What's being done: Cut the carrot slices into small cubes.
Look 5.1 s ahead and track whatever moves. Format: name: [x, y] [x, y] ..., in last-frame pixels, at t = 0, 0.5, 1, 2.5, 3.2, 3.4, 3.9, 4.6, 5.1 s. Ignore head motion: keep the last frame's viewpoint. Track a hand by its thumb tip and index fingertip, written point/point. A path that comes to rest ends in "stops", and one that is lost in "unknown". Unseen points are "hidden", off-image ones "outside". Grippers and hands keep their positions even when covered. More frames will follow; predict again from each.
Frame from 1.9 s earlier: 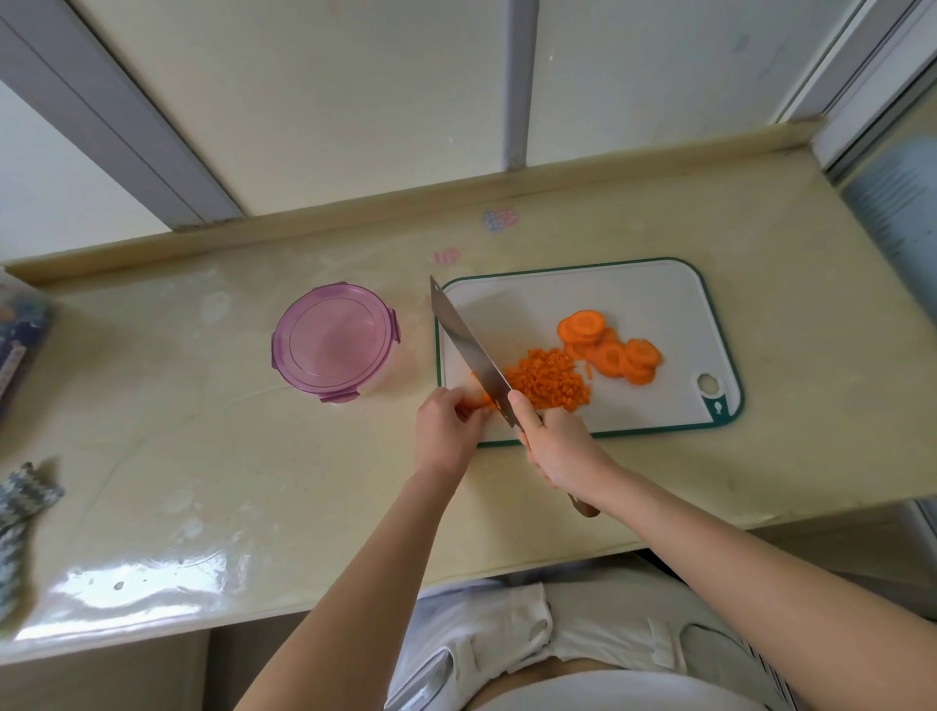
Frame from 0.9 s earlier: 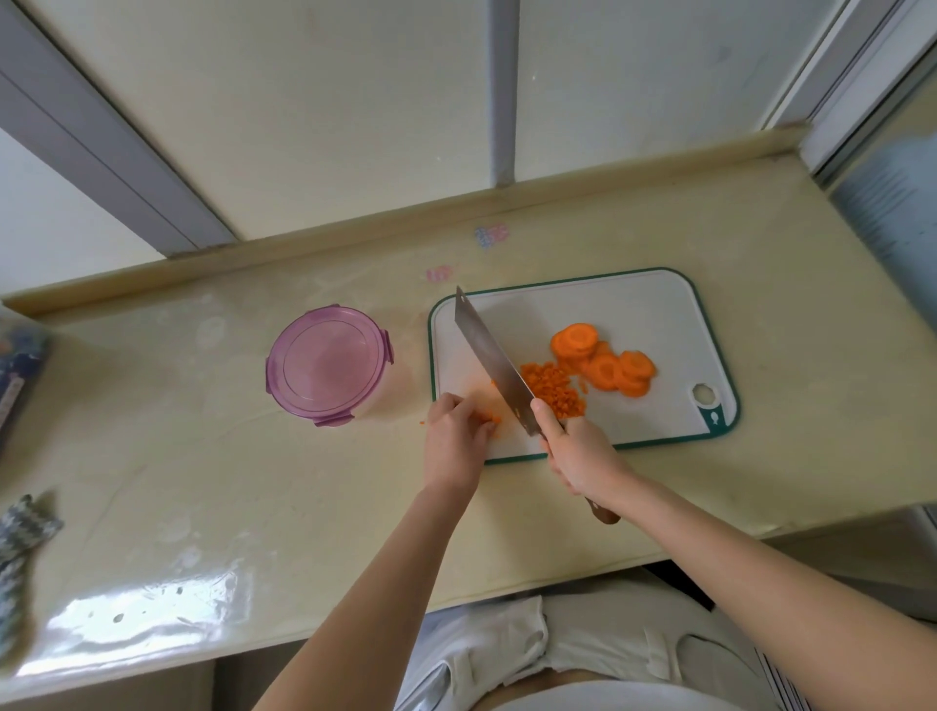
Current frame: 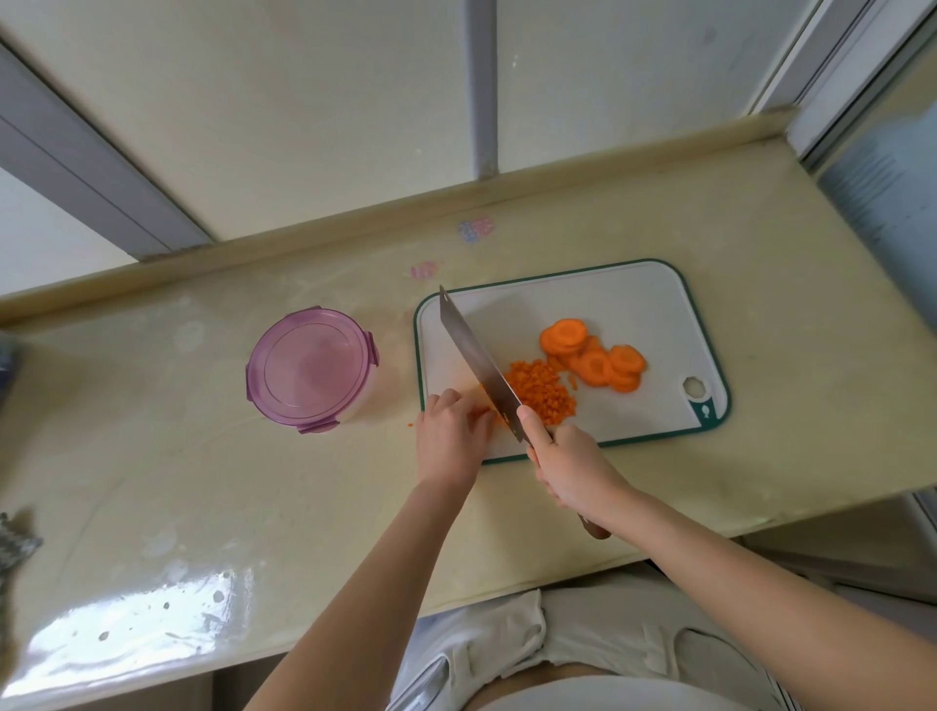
cleaver with wooden handle: [493, 381] [488, 380] [493, 378] [557, 314] [633, 306] [633, 308] [549, 337] [500, 379] [511, 365]
stack of carrot slices: [567, 336] [567, 336] [567, 336] [567, 336] [563, 339] [562, 336] [459, 346] [437, 409] [483, 400]
left hand: [484, 415]/[484, 416] [478, 420]/[484, 420] [480, 426]/[486, 418] [491, 401]/[493, 385] [553, 355]/[577, 322] [544, 338]/[570, 313] [453, 350]/[455, 332] [433, 411]/[429, 393] [498, 411]/[459, 370]
right hand: [519, 405]/[537, 466] [513, 404]/[529, 466] [522, 397]/[538, 452] [583, 358]/[587, 416] [648, 341]/[645, 404] [646, 343]/[644, 405] [573, 366]/[581, 423] [531, 395]/[546, 450] [536, 390]/[549, 448]

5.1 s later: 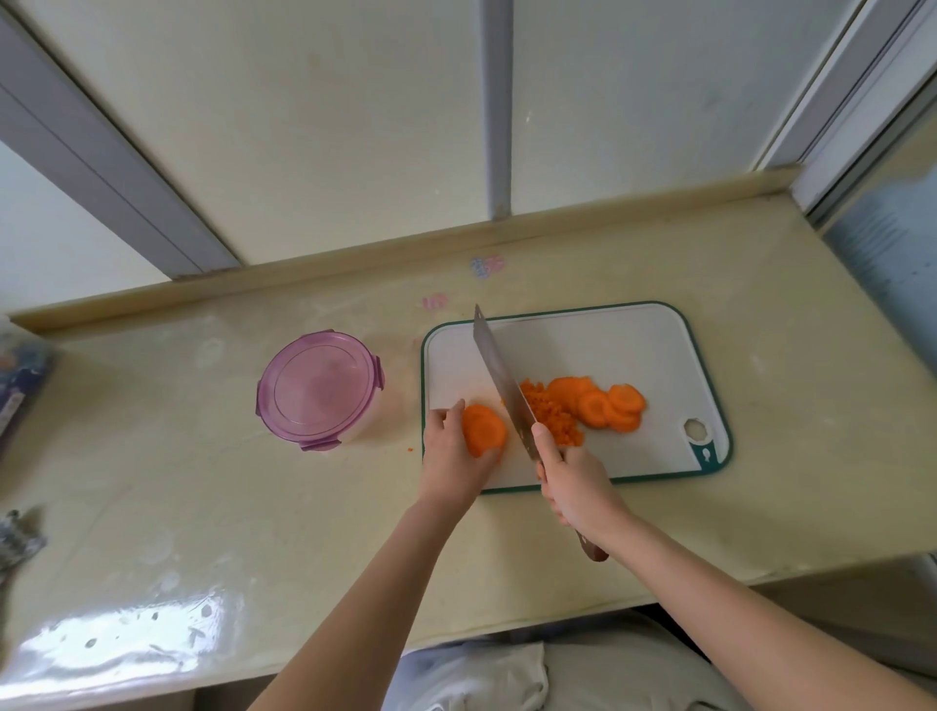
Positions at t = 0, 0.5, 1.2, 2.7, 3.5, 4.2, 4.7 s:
cleaver with wooden handle: [511, 396] [495, 393] [510, 394] [506, 393] [483, 396] [493, 397] [501, 425]
left hand: [497, 441]/[461, 399] [503, 454]/[473, 399] [483, 429]/[470, 408] [482, 430]/[467, 414] [480, 431]/[468, 416] stops
right hand: [534, 422]/[545, 481] [517, 420]/[530, 482] [537, 415]/[548, 474] [531, 408]/[553, 466] [505, 427]/[528, 483] [516, 413]/[534, 470] [527, 439]/[546, 498]

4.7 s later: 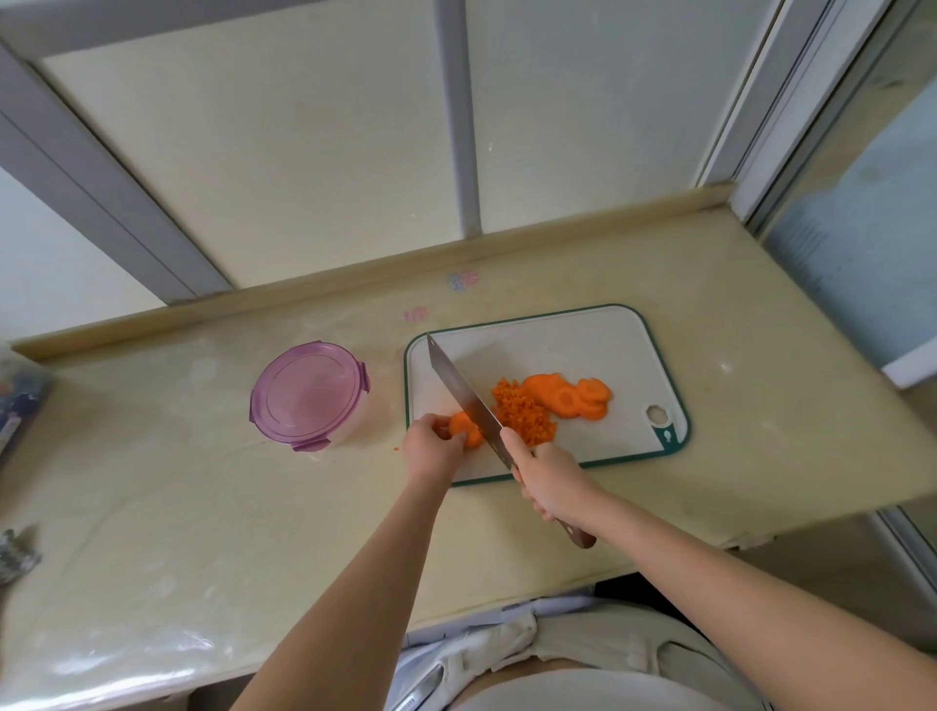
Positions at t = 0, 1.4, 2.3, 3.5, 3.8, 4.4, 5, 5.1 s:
cleaver with wooden handle: [477, 413] [465, 395] [452, 400] [466, 410] [451, 400] [453, 391] [460, 390] [466, 393]
right hand: [502, 425]/[521, 478] [491, 407]/[513, 460] [472, 422]/[496, 472] [493, 430]/[523, 484] [477, 429]/[496, 475] [490, 409]/[501, 432] [488, 412]/[514, 463] [492, 413]/[518, 464]

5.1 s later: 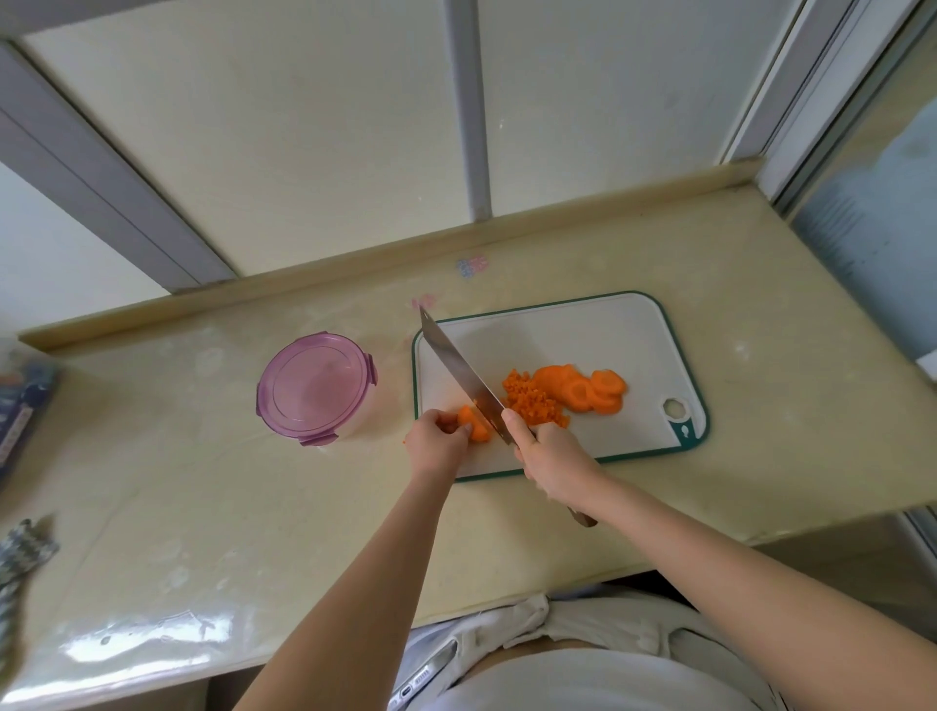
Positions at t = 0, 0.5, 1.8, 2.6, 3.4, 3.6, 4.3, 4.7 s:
cleaver with wooden handle: [476, 388] [474, 403] [475, 386] [465, 400] [465, 389] [466, 387] [471, 404] [461, 401]
right hand: [503, 408]/[530, 462] [501, 420]/[528, 473] [503, 406]/[523, 459] [493, 422]/[516, 467] [494, 406]/[522, 458] [495, 407]/[520, 458] [499, 427]/[526, 480] [487, 428]/[514, 471]

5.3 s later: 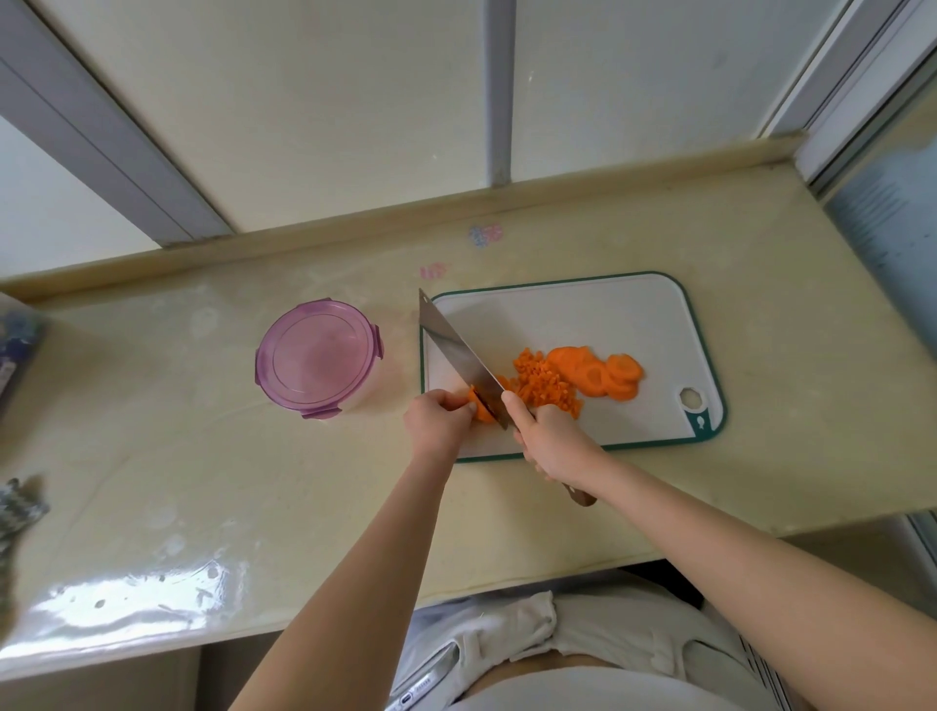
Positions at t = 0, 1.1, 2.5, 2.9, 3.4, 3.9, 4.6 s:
stack of carrot slices: [480, 403] [493, 396] [499, 396] [498, 395] [498, 393] [497, 391] [491, 402]
right hand: [503, 390]/[528, 444] [501, 413]/[526, 462] [501, 409]/[532, 466] [496, 410]/[528, 466] [483, 402]/[509, 450] [494, 388]/[522, 442] [514, 396]/[534, 453]

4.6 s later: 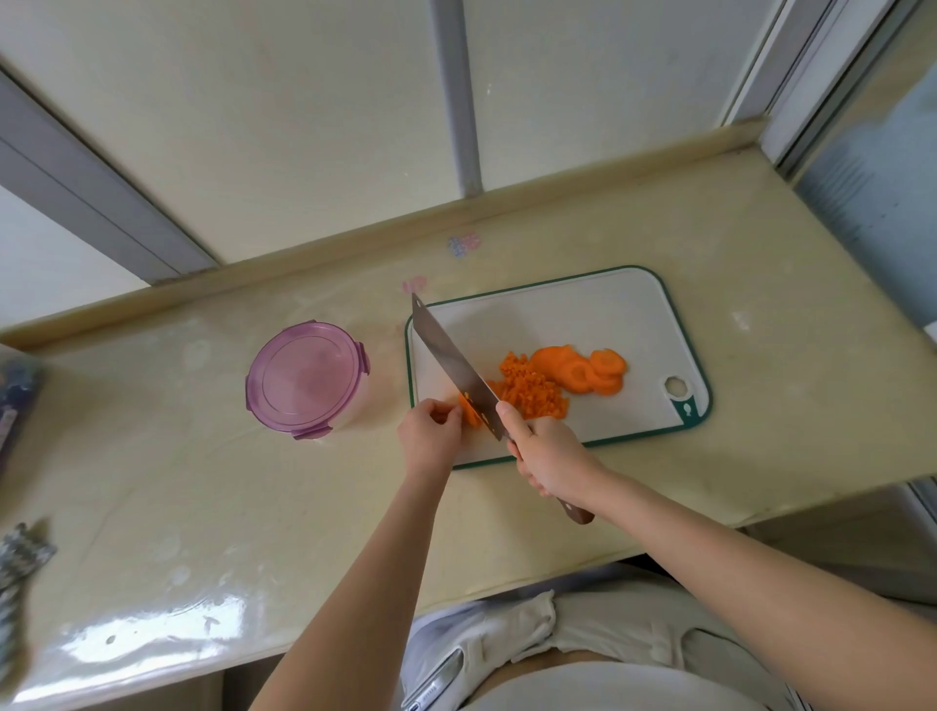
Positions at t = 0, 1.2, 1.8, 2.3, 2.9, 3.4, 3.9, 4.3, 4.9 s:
cleaver with wooden handle: [467, 380] [437, 372] [452, 356] [489, 341] [517, 340] [514, 366] [480, 420] [501, 422] [541, 357]
left hand: [454, 409]/[453, 413] [452, 415]/[456, 422] [452, 419]/[458, 417] [441, 369]/[471, 369] [451, 380]/[466, 381] [407, 349]/[421, 343] [534, 443]/[546, 418] [480, 373]/[500, 351] [494, 394]/[437, 361]
right hand: [497, 400]/[521, 454] [465, 397]/[485, 451] [486, 377]/[507, 428] [533, 374]/[542, 432] [559, 367]/[564, 428] [548, 389]/[585, 432] [531, 459]/[560, 440] [544, 455]/[587, 451] [573, 402]/[615, 444]

